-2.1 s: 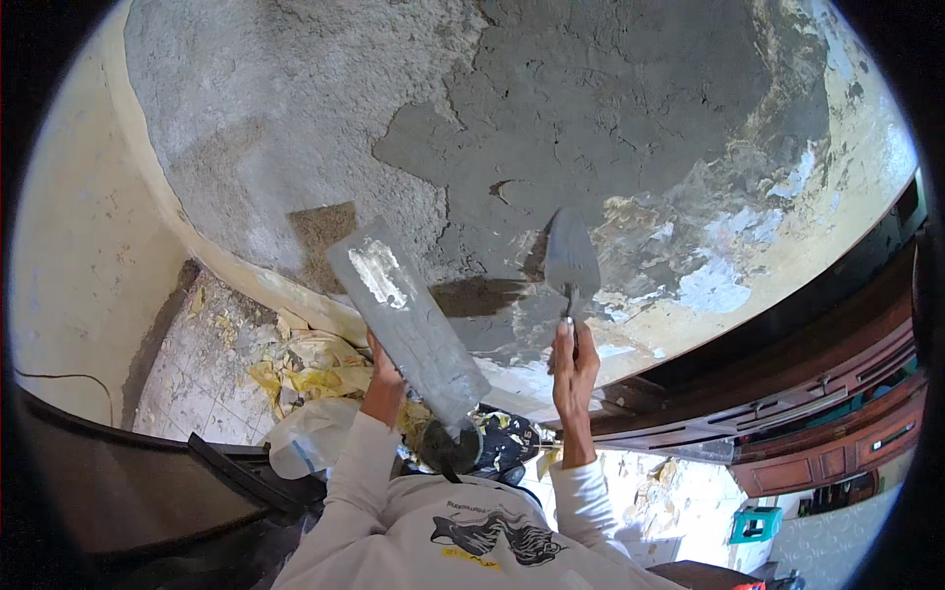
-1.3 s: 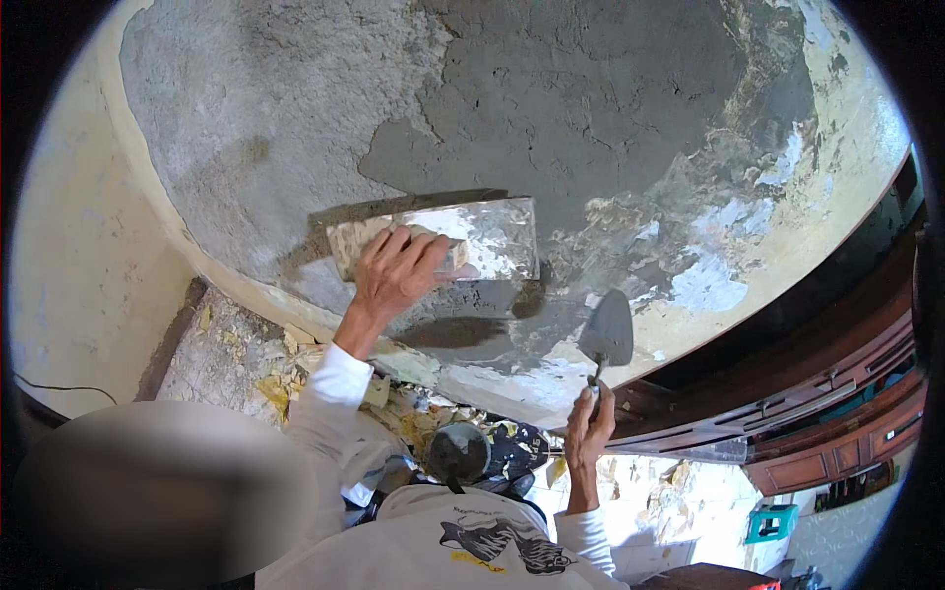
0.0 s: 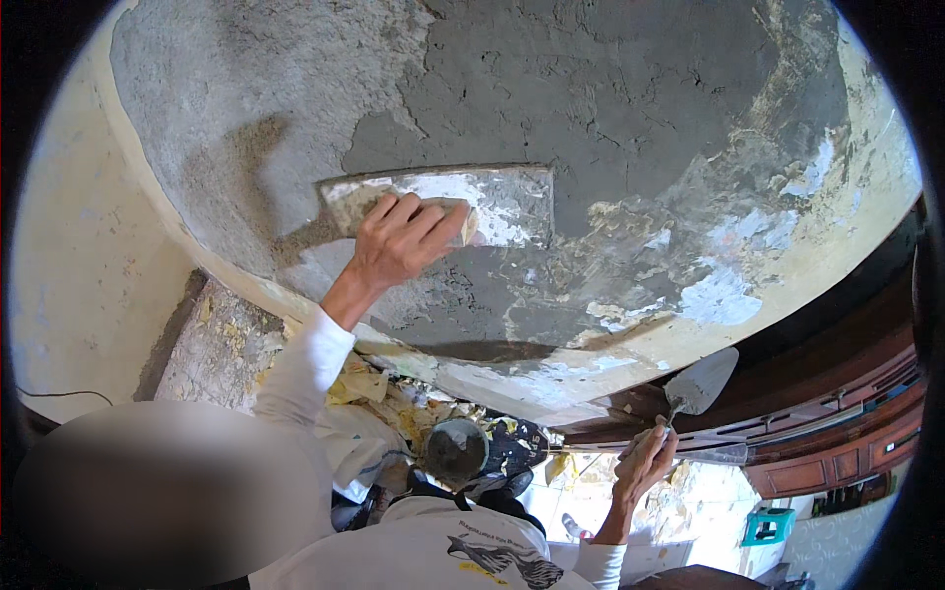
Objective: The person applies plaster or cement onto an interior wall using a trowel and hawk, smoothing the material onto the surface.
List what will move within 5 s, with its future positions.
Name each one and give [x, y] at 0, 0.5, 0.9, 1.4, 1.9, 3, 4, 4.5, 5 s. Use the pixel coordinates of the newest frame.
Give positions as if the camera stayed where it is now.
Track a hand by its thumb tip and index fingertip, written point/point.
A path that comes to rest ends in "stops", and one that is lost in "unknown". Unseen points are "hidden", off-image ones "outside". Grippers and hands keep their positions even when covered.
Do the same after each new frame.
rectangular plastering float: [439, 205] [440, 313] [475, 180] [456, 305] [539, 59] outside [493, 350] [464, 347] [491, 370]
pointed trowel: [698, 386] [703, 378] [718, 395] [722, 398] [724, 389] [735, 426] [508, 391] [617, 411] [565, 418]
left hand: [452, 226]/[462, 207] [453, 328]/[468, 321] [495, 215]/[495, 188] [478, 330]/[488, 319] [586, 104]/[557, 55] unknown
right hand: [663, 428]/[657, 419] [670, 420]/[661, 413] [682, 432]/[675, 424] [683, 436]/[677, 427] [682, 431]/[679, 419] [693, 457]/[687, 448] [575, 420]/[581, 392] [621, 453]/[635, 436] [613, 456]/[628, 439]

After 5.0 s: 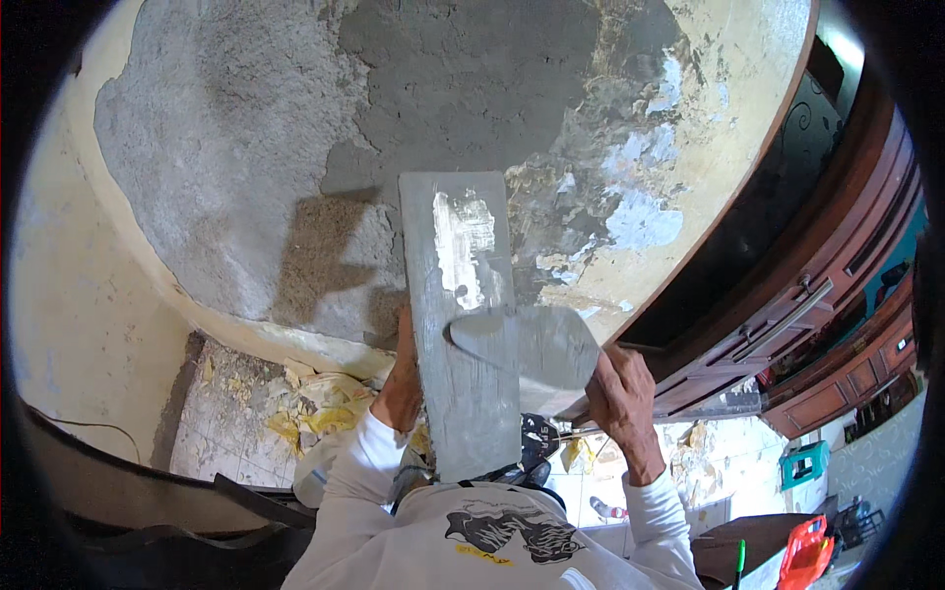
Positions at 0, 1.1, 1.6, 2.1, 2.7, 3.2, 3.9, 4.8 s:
rectangular plastering float: [465, 322] [414, 324] [392, 83] [419, 18] [441, 97] [469, 82] [389, 344] [406, 356]
pointed trowel: [534, 348] outside [625, 162] [662, 237] [681, 252] [693, 254] outside outside
left hand: [430, 282]/[462, 272] [373, 302]/[392, 288] [405, 86]/[371, 69] [465, 7]/outside [472, 90]/[434, 84] [509, 74]/[472, 67] [376, 328]/[369, 329] [385, 338]/[384, 340]
right hand: [591, 378]/[592, 350] [526, 33]/[526, 57] [620, 245]/[606, 241] [653, 303]/[641, 297] [665, 316]/[654, 308] [679, 316]/[663, 307] outside/[676, 23] outside/[689, 0]

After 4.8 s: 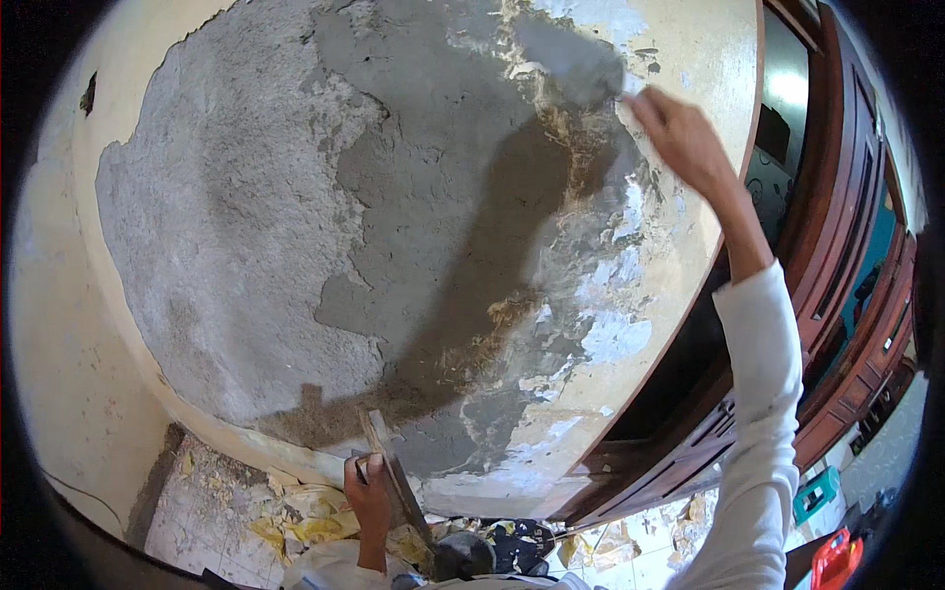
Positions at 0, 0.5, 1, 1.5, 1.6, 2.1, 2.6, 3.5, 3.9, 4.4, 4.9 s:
rectangular plastering float: [396, 475] [399, 485] [410, 479] [422, 484] [425, 487] [416, 487] [398, 480] [400, 485] [402, 492] [394, 485] [391, 113]
pointed trowel: [576, 65] [530, 115] [466, 29] [520, 117] [537, 158] [526, 139] [563, 198] [504, 118] [510, 251] [505, 306] [619, 298]
left hand: [375, 459]/[372, 460] [378, 469]/[375, 469] [386, 463]/[384, 465] [401, 467]/[401, 471] [401, 467]/[401, 471] [383, 467]/[385, 469] [351, 466]/[368, 462] [353, 468]/[375, 460] [349, 471]/[370, 461] [349, 473]/[371, 458] [402, 116]/[353, 112]
right hand: [632, 100]/[642, 114] [597, 143]/[615, 151] [531, 16]/[562, 17] [580, 123]/[599, 111] [599, 165]/[617, 156] [590, 171]/[610, 165] [611, 248]/[626, 236] [569, 146]/[590, 137] [565, 281]/[586, 263] [551, 321]/[575, 311] [642, 362]/[637, 373]

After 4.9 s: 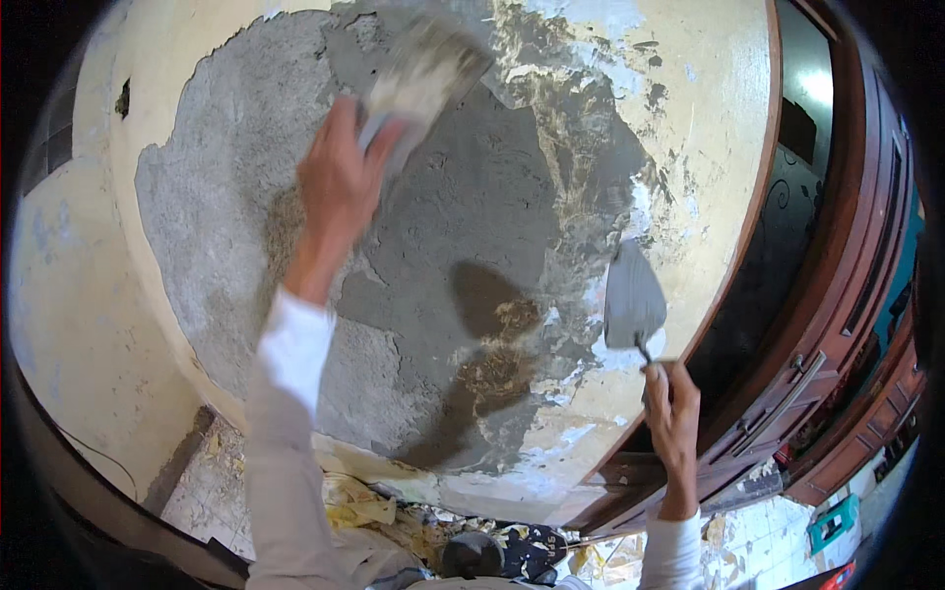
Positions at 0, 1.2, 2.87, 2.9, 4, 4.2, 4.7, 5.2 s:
rectangular plastering float: [399, 121] [415, 49] [457, 339] [457, 361] [472, 377] [458, 430] [432, 453] [423, 458]
pointed trowel: [633, 302] [691, 419] [682, 428] [683, 429] [660, 391] [579, 333] [552, 322] [540, 311]
left hand: [407, 123]/[366, 120] [452, 44]/[417, 28] [484, 360]/[472, 351] [477, 384]/[470, 378] [498, 394]/[487, 388] [483, 445]/[465, 430] [446, 456]/[424, 450] [436, 463]/[415, 462]
right hand: [652, 370]/[648, 382] [683, 468]/[667, 477] [671, 473]/[654, 481] [674, 475]/[656, 482] [658, 441]/[644, 441] [601, 395]/[607, 384] [570, 380]/[581, 378] [558, 377]/[571, 376]

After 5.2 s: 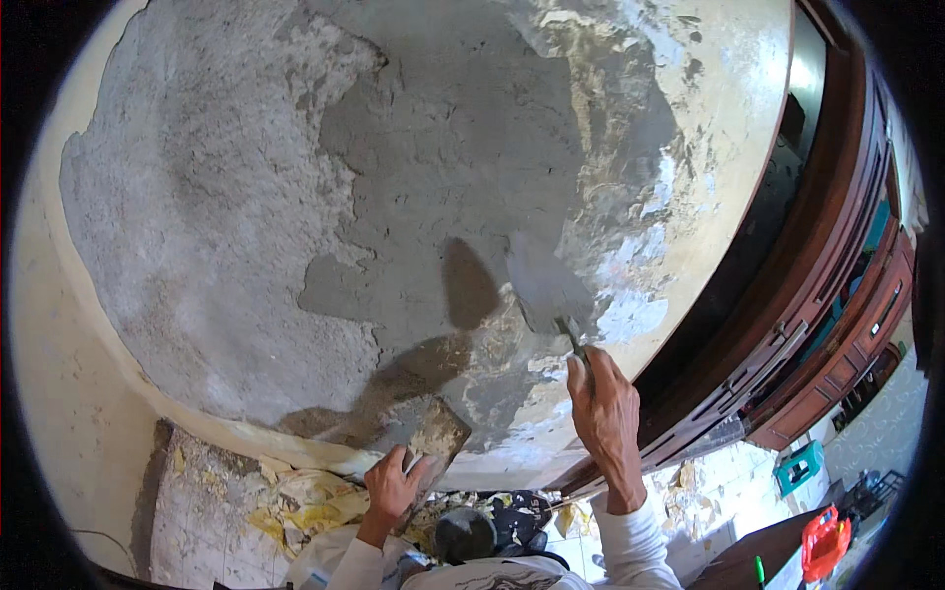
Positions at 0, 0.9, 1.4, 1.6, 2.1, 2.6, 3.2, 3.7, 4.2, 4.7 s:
rectangular plastering float: [415, 456] [432, 480] [432, 481] [429, 480] [420, 489] [427, 488] [428, 489] [440, 490] [427, 486] [425, 498]
pointed trowel: [546, 288] [707, 181] outside outside outside outside outside outside [606, 39] [593, 77]
left hand: [431, 460]/[407, 461] [440, 474]/[413, 475] [438, 479]/[413, 481] [431, 480]/[408, 486] [420, 482]/[402, 491] [429, 482]/[409, 491] [427, 484]/[409, 485] [441, 488]/[420, 493] [424, 489]/[406, 492] [424, 490]/[407, 493]
right hand: [575, 361]/[586, 358] [710, 248]/[696, 257] [675, 27]/[678, 60] outside outside outside [594, 17]/[616, 33] [633, 24]/[649, 42] [660, 100]/[683, 115] [660, 120]/[678, 130]

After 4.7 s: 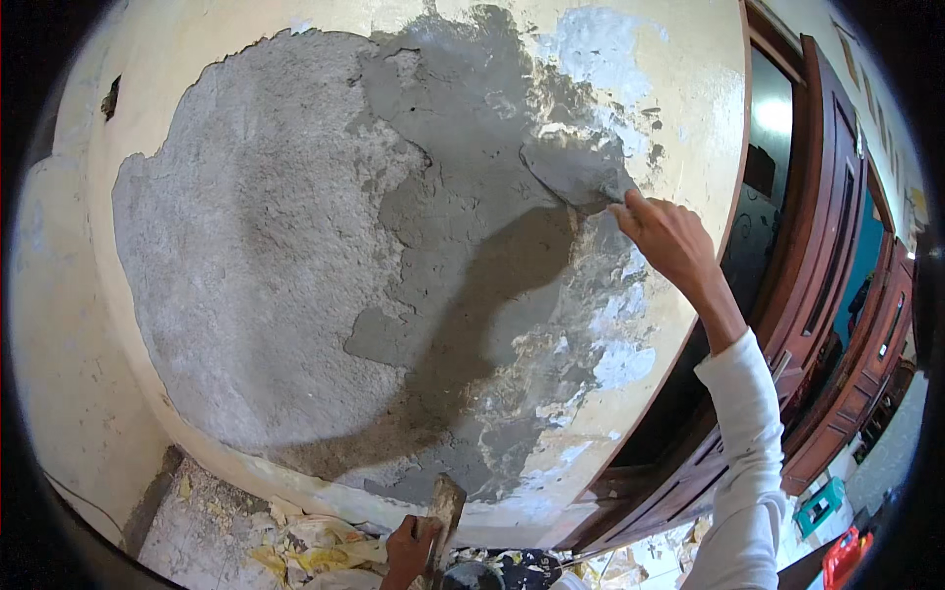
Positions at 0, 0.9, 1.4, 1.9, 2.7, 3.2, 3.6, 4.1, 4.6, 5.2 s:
rectangular plastering float: [439, 531] [446, 529] [449, 529] [439, 533] [447, 535] [447, 534] [408, 553] [405, 572] [414, 567] [410, 578]
pointed trowel: [576, 174] [538, 73] [493, 60] [500, 48] [567, 65] [619, 250] [554, 359] [514, 395] [503, 473] [487, 500]
left hand: [438, 523]/[422, 527] [447, 523]/[427, 529] [440, 523]/[424, 531] [436, 525]/[418, 536] [442, 529]/[425, 537] [435, 523]/[425, 531] [380, 542]/[381, 547] [378, 563]/[380, 568] [384, 558]/[385, 559] [381, 569]/[384, 571]
right hand: [625, 202]/[642, 206] [569, 101]/[592, 102] [542, 84]/[558, 89] [541, 74]/[551, 78] [620, 83]/[631, 76] [643, 304]/[660, 304] [571, 408]/[581, 400] [544, 439]/[553, 430] [541, 492]/[548, 483] [515, 517]/[521, 510]

